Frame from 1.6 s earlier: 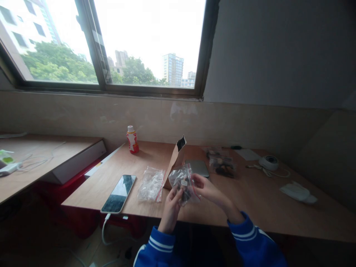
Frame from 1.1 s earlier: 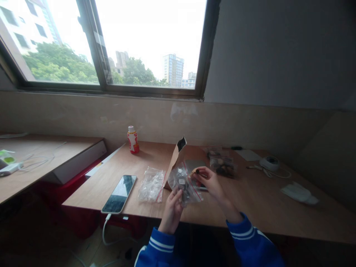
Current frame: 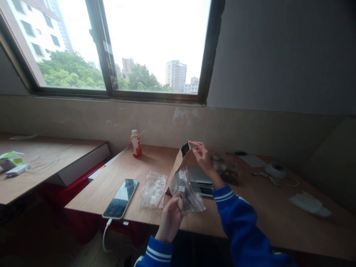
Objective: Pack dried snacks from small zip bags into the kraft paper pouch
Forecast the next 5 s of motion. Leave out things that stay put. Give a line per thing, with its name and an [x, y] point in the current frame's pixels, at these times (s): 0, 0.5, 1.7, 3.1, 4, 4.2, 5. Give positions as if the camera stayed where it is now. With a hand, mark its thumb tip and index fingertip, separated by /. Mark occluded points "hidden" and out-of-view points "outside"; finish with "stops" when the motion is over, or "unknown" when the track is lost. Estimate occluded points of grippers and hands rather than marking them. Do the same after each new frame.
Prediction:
dark dried snack piece: hidden hidden [191, 187] [186, 147] hidden hidden hidden
left hand: [179, 198]/[182, 190] [186, 201]/[185, 186] [184, 198]/[185, 190] [180, 197]/[180, 188] [186, 198]/[184, 186] [185, 197]/[183, 188] [174, 196]/[176, 188]
right hand: [194, 149]/[189, 144] [195, 191]/[191, 187] [195, 192]/[193, 188] [189, 149]/[187, 145] [192, 191]/[187, 187] [190, 192]/[187, 190] unknown

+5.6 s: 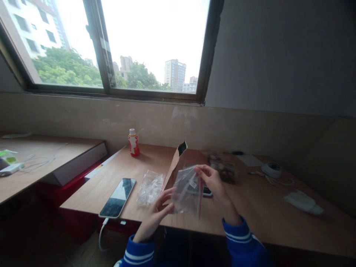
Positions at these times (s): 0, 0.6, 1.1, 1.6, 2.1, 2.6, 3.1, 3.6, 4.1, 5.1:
clear zip bag with red seal: [187, 191] [157, 203] [151, 186] stops
clear zip bag of dark and tan snacks: [225, 172] [225, 172] [225, 172] [225, 172] [224, 174] [222, 175] [189, 187] [176, 193] [194, 188] [179, 190]
left hand: [173, 204]/[176, 190] [150, 187]/[147, 184] [145, 168]/[141, 167] [127, 191]/[109, 185] [129, 191]/[115, 182] [125, 195]/[106, 190] [192, 212]/[199, 212] [184, 205]/[190, 212] [183, 208]/[193, 217] [183, 200]/[183, 192]
right hand: [196, 168]/[195, 171] [186, 183]/[182, 182] [219, 178]/[215, 178] [230, 171]/[231, 167] [234, 175]/[234, 176] [235, 177]/[236, 179] [210, 197]/[214, 199] [188, 206]/[193, 215] [217, 177]/[221, 183] [181, 200]/[174, 188]

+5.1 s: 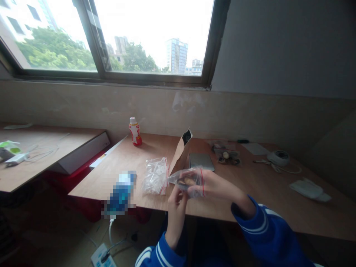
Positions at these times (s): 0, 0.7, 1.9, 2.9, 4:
dark dried snack piece: hidden hidden hidden [192, 174] [186, 134]
left hand: [189, 189]/[188, 181] [185, 189]/[181, 176] [184, 189]/[178, 182] [186, 189]/[180, 181] [179, 187]/[178, 180]
right hand: [188, 191]/[180, 179] [195, 177]/[193, 172] [194, 136]/[187, 136] [187, 184]/[182, 177] [191, 139]/[184, 139]

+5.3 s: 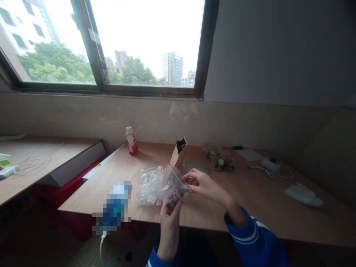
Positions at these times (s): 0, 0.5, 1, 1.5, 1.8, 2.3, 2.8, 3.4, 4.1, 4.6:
clear zip bag of dark and tan snacks: [175, 188] [171, 188] [178, 188] [175, 189] [171, 190] [173, 189] [177, 182] [181, 182] [186, 189] [154, 182]
tan and dark dried snack pieces: hidden hidden [184, 191] [190, 143] [182, 143] hidden hidden hidden hidden hidden
dark dried snack piece: hidden hidden hidden hidden hidden hidden hidden hidden [181, 191] [188, 141]
left hand: [180, 199]/[174, 188] [176, 198]/[174, 192] [180, 201]/[178, 190] [174, 200]/[171, 190] [168, 202]/[166, 192] [169, 201]/[168, 190] [179, 195]/[173, 183] [174, 197]/[173, 191] [173, 195]/[172, 194] [145, 195]/[141, 192]
right hand: [184, 186]/[181, 182] [188, 184]/[186, 182] [180, 193]/[175, 186] [194, 139]/[193, 135] [182, 140]/[181, 141] [192, 147]/[187, 146] [185, 191]/[178, 181] [192, 192]/[188, 187] [180, 196]/[175, 190] [189, 144]/[187, 139]

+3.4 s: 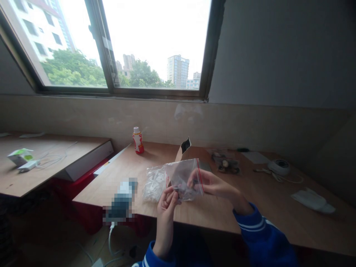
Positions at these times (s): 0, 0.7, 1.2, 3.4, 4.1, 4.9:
clear zip bag of dark and tan snacks: [185, 179] [189, 187] [159, 179] [156, 182] stops
clear zip bag of pale round snacks: [226, 165] [226, 165] [226, 165] hidden [207, 188] [200, 197]
dark dried snack piece: hidden [185, 188] [193, 141] hidden hidden hidden
left hand: [177, 193]/[177, 188] [177, 192]/[176, 191] [151, 191]/[146, 188] [191, 193]/[197, 199] [215, 199]/[218, 198] [208, 198]/[210, 208]
right hand: [195, 188]/[192, 184] [183, 192]/[179, 187] [193, 144]/[191, 139] unknown

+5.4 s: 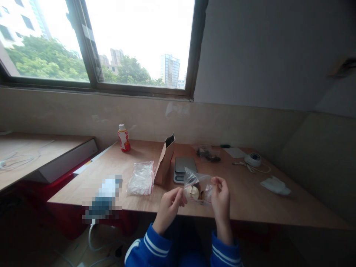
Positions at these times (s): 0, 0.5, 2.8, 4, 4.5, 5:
clear zip bag of pale round snacks: [197, 188] [185, 183] [165, 180] stops
tan dried snack piece: hidden hidden hidden [171, 177] [180, 145] hidden
left hand: [181, 189]/[185, 203] [173, 184]/[181, 182] [155, 182]/[157, 174] [161, 180]/[166, 174] [160, 179]/[166, 174] [156, 185]/[161, 175]
right hand: [215, 177]/[214, 181] [202, 176]/[200, 176] [179, 137]/[175, 135] [173, 180]/[168, 178] [182, 146]/[182, 145] [175, 142]/[171, 136]

